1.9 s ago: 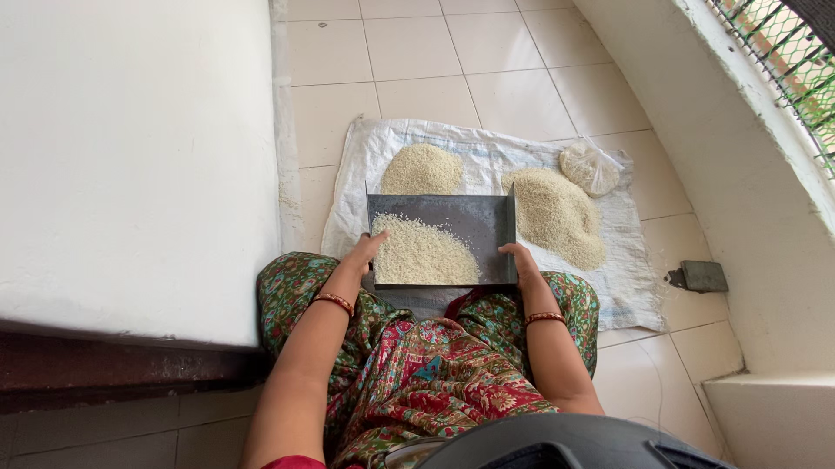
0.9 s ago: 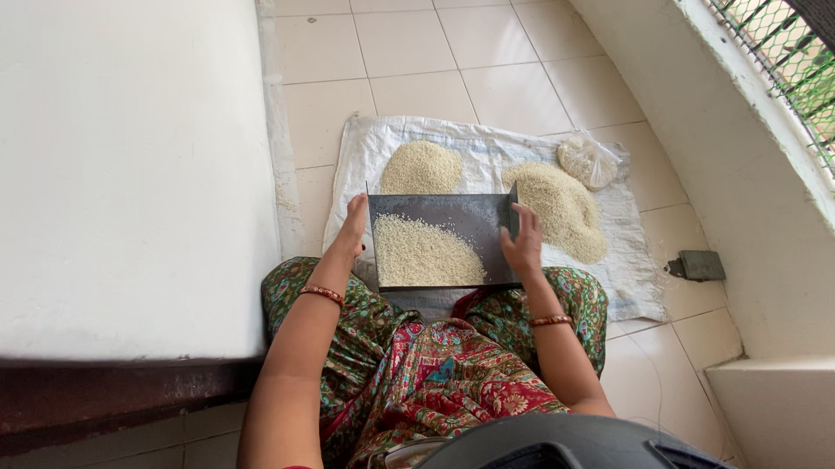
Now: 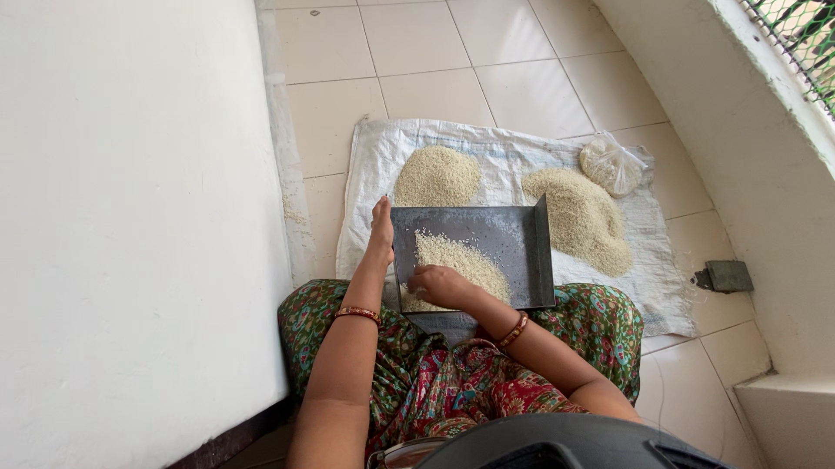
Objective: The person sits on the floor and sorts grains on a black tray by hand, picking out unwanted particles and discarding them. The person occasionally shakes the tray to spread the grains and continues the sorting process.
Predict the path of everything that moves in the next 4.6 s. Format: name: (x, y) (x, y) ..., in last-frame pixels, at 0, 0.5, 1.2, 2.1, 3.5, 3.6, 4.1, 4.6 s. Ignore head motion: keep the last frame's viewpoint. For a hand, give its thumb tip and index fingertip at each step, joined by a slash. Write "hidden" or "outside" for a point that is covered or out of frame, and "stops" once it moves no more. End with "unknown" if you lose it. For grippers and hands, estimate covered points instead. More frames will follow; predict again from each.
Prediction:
right hand: (415, 295)/(413, 291) (429, 220)/(419, 216) (426, 268)/(423, 272) (425, 233)/(407, 226) (426, 225)/(429, 225) (442, 223)/(438, 223) (418, 233)/(404, 232) (426, 232)/(415, 230)

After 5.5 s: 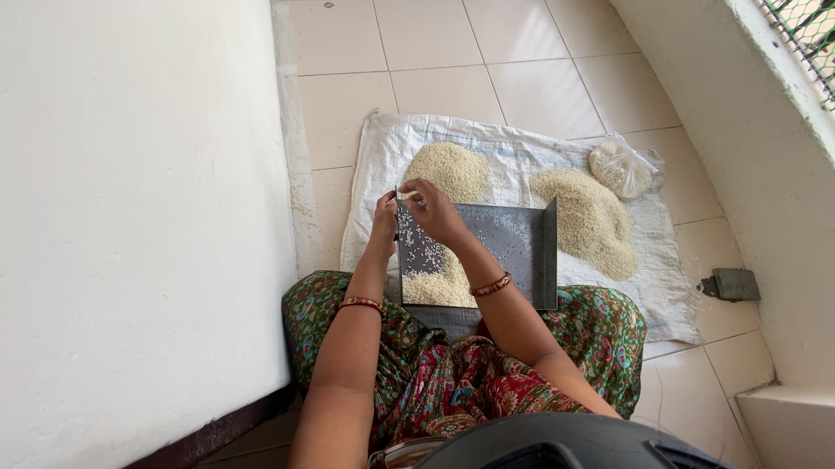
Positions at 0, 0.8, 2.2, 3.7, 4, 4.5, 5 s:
right hand: (408, 203)/(404, 195) (445, 230)/(431, 220) (418, 226)/(416, 220) (446, 252)/(442, 242) (451, 251)/(445, 256) (487, 216)/(477, 211) (465, 251)/(459, 239)

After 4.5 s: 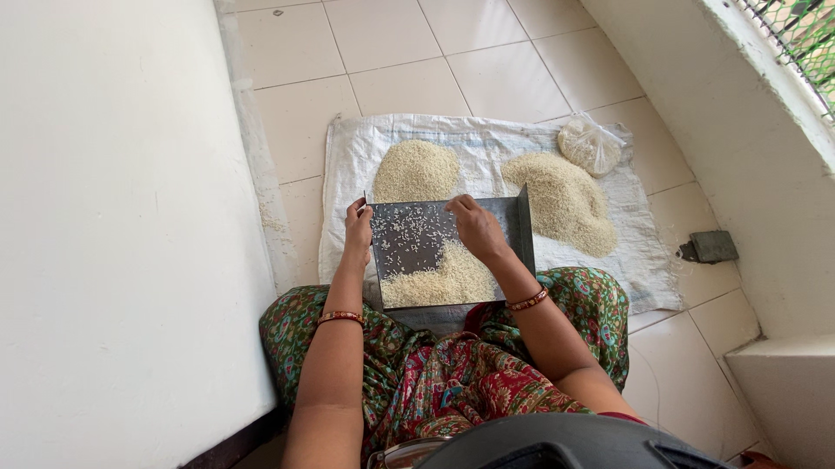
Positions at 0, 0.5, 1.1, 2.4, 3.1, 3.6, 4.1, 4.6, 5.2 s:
right hand: (458, 213)/(448, 209) (443, 249)/(435, 238) (455, 228)/(441, 225) (464, 207)/(450, 203) (448, 210)/(434, 208) (428, 208)/(432, 209) (434, 211)/(442, 210) (427, 211)/(432, 217) (388, 197)/(386, 196)

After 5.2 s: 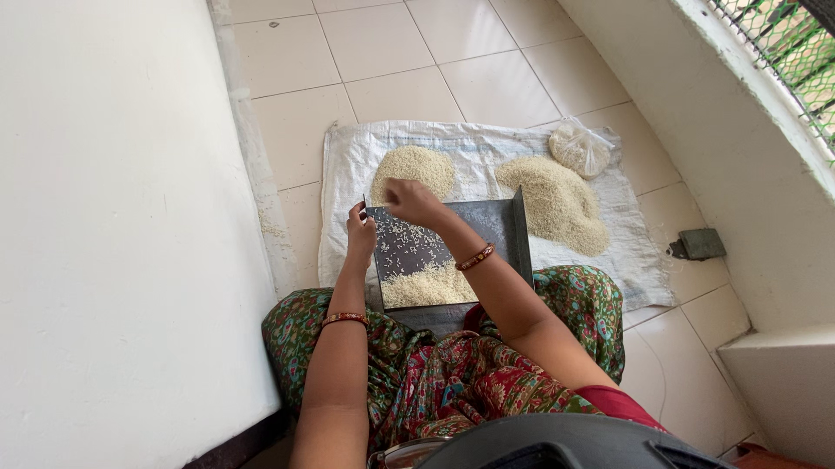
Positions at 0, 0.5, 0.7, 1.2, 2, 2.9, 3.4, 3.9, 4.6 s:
right hand: (389, 201)/(388, 200) (440, 215)/(435, 220) (462, 234)/(452, 233) (449, 282)/(447, 285) (477, 222)/(470, 221) (434, 289)/(436, 283) (482, 254)/(481, 259) (474, 236)/(469, 234) (464, 294)/(466, 292)

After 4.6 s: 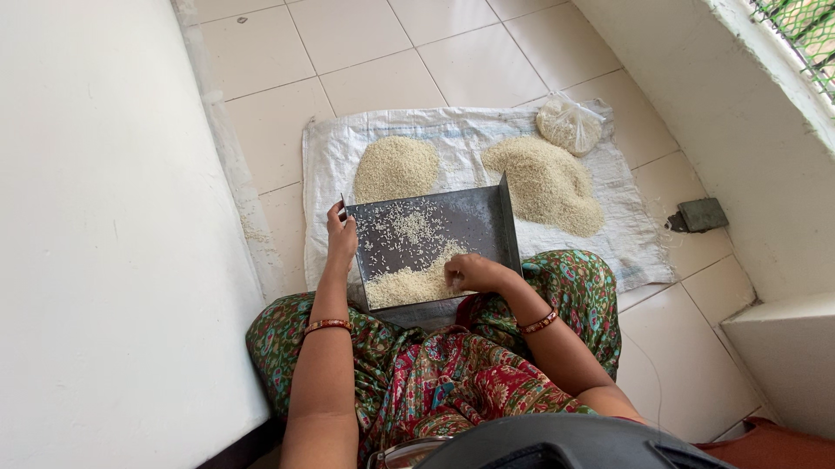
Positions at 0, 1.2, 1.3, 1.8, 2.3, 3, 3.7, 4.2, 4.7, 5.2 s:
right hand: (451, 288)/(454, 285) (434, 232)/(415, 222) (414, 242)/(393, 229) (438, 233)/(431, 224) (437, 208)/(438, 210) (484, 189)/(484, 188) (449, 212)/(428, 213) (450, 204)/(435, 201) (449, 210)/(428, 206) (437, 208)/(429, 208)

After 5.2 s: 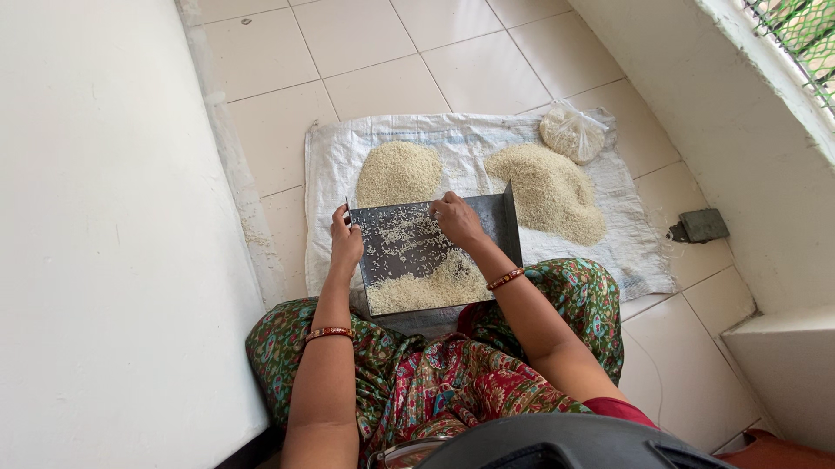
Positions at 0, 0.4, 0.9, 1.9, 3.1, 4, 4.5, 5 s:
right hand: (440, 213)/(431, 213) (428, 209)/(429, 211) (456, 216)/(456, 215) (457, 221)/(449, 216) (418, 228)/(407, 227) (485, 218)/(481, 214) (481, 220)/(484, 218) (444, 216)/(438, 208)

